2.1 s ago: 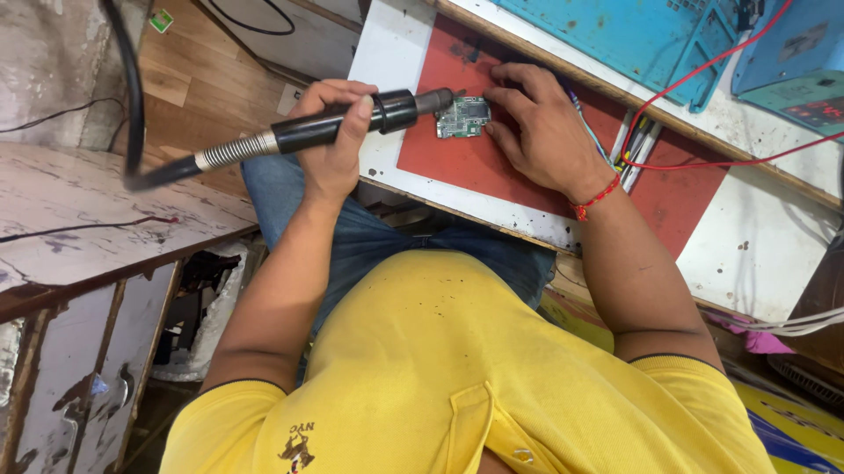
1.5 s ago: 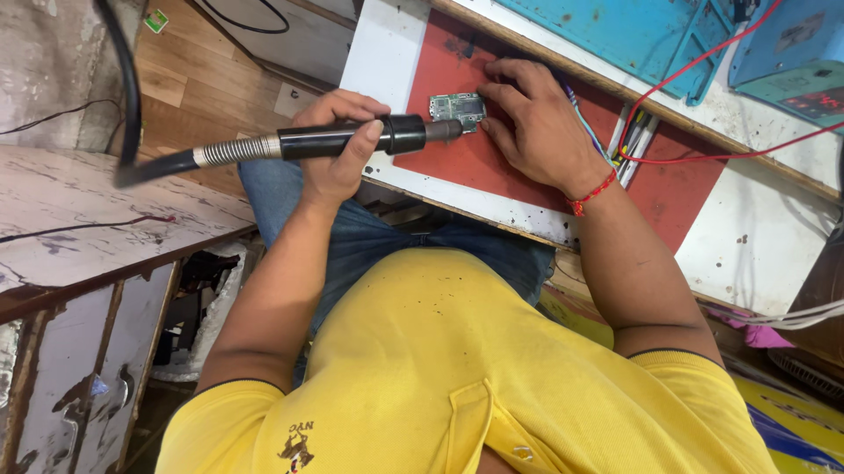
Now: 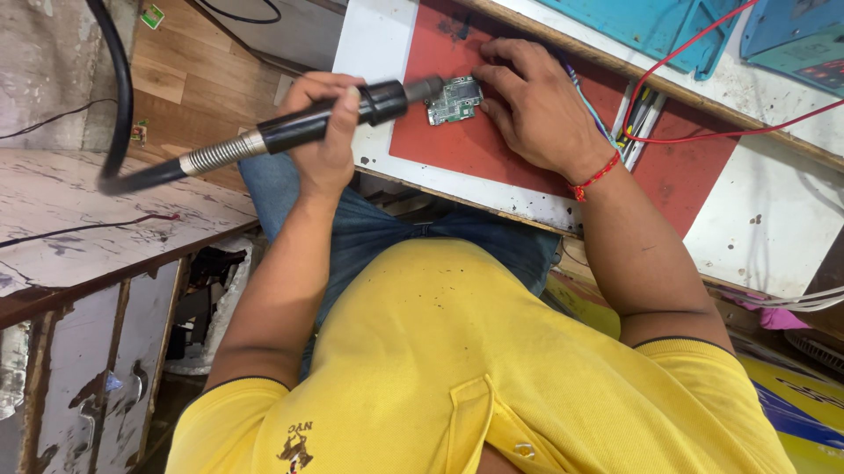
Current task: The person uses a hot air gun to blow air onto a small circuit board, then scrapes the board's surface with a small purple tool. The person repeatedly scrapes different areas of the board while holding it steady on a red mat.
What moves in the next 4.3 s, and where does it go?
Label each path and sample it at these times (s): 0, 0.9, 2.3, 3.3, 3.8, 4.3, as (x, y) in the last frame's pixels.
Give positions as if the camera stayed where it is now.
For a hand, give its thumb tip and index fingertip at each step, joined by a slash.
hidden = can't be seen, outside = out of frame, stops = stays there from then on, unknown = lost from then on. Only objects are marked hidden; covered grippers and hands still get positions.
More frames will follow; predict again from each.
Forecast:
right hand: (485, 107)/(478, 71) (492, 99)/(489, 63) (485, 109)/(478, 73) (463, 138)/(460, 109) outside outside

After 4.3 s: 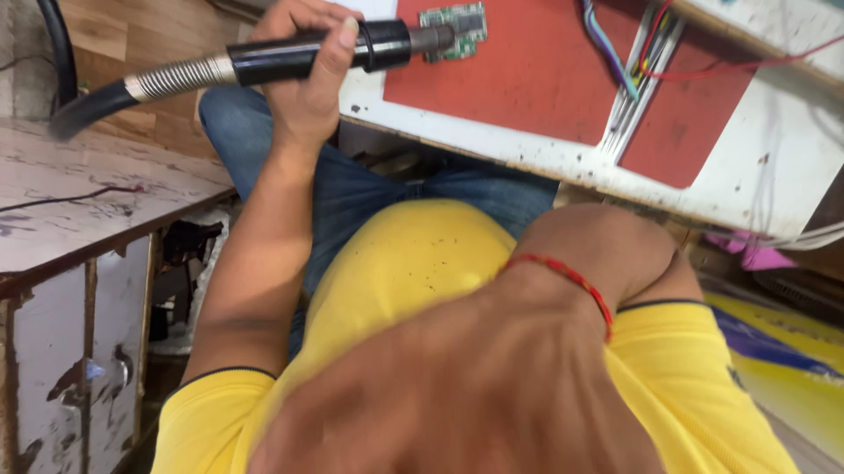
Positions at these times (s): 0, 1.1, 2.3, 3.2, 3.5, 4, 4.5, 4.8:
small green circuit board: (454, 30) (478, 20) (452, 49) stops
left hand: (349, 28)/(334, 34) (338, 25)/(329, 34) (357, 45)/(345, 47) (336, 32)/(326, 50) stops
right hand: outside (512, 46)/(505, 4) (484, 64)/(485, 24) stops

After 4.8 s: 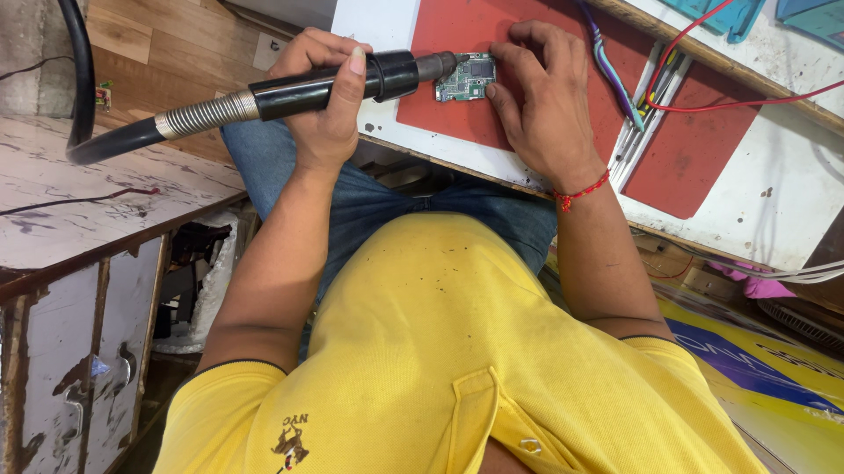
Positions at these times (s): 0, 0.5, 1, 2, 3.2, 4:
black hot air gun: (324, 90) (330, 89) (334, 90) (325, 81) (338, 101) (329, 80)
small green circuit board: (466, 76) (466, 77) (460, 87) (485, 56) (483, 59) (478, 63)
left hand: (359, 59)/(348, 74) (368, 60)/(356, 70) (375, 65)/(358, 73) (360, 56)/(349, 63) (378, 83)/(356, 83) (361, 57)/(350, 58)
right hand: (490, 90)/(497, 54) (491, 90)/(496, 56) (484, 95)/(489, 62) (510, 73)/(517, 33) (508, 84)/(519, 30) (508, 82)/(513, 39)

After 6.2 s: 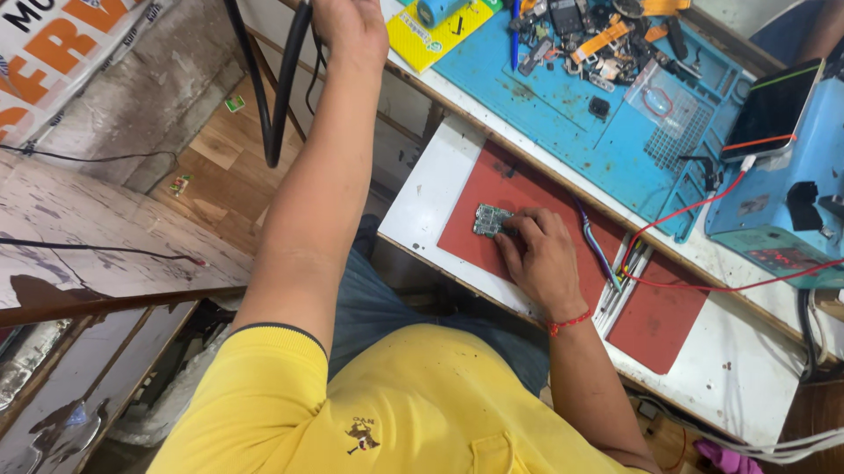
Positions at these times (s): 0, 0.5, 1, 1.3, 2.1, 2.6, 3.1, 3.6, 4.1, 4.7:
purple toothbrush: (595, 246) (595, 246) (591, 233) (561, 246) (514, 245) (496, 237) (523, 225) (518, 226) stops
right hand: (499, 238)/(508, 225) (514, 233)/(522, 223) (583, 247)/(596, 232) (568, 256)/(569, 252) (526, 252)/(510, 232) (518, 260)/(508, 231) (521, 259)/(511, 231) stops

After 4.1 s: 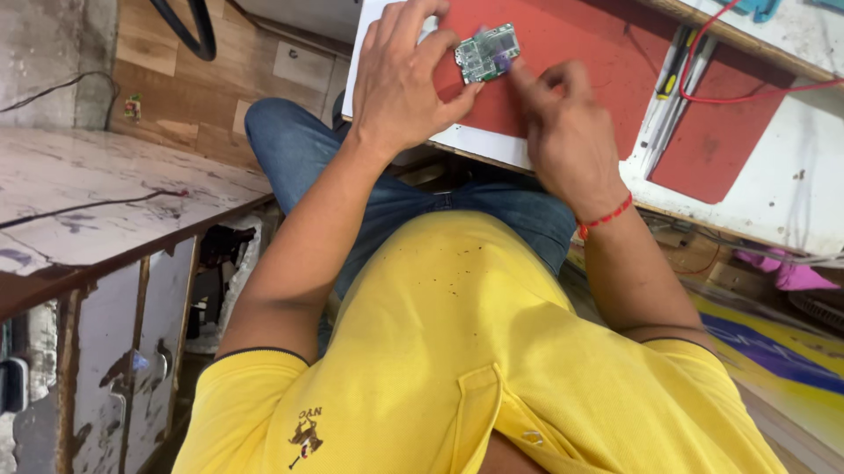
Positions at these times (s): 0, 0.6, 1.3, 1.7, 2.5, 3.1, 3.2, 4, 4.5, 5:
purple toothbrush: (508, 66) (517, 63) (512, 79) (521, 77) (531, 61) (499, 90) (525, 55) (490, 87) (496, 88) (501, 68)

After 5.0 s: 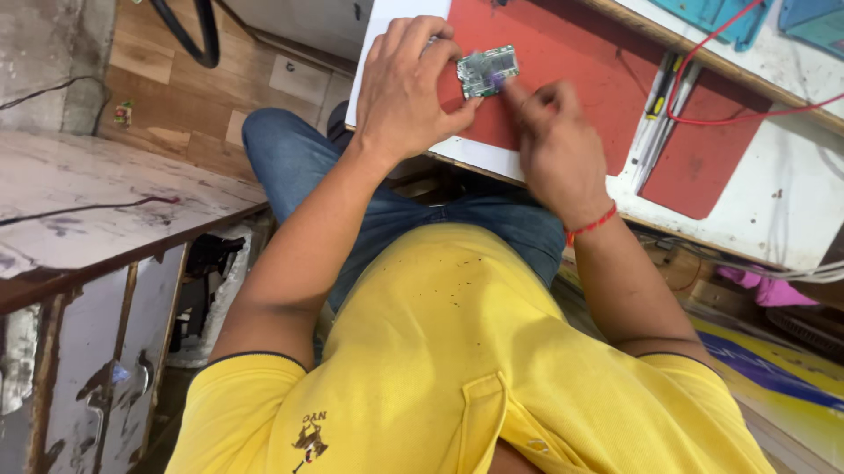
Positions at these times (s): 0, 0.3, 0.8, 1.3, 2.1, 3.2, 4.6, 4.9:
purple toothbrush: (502, 83) (524, 62) (502, 87) (492, 88) (506, 84) (517, 76) (513, 69) (522, 69)

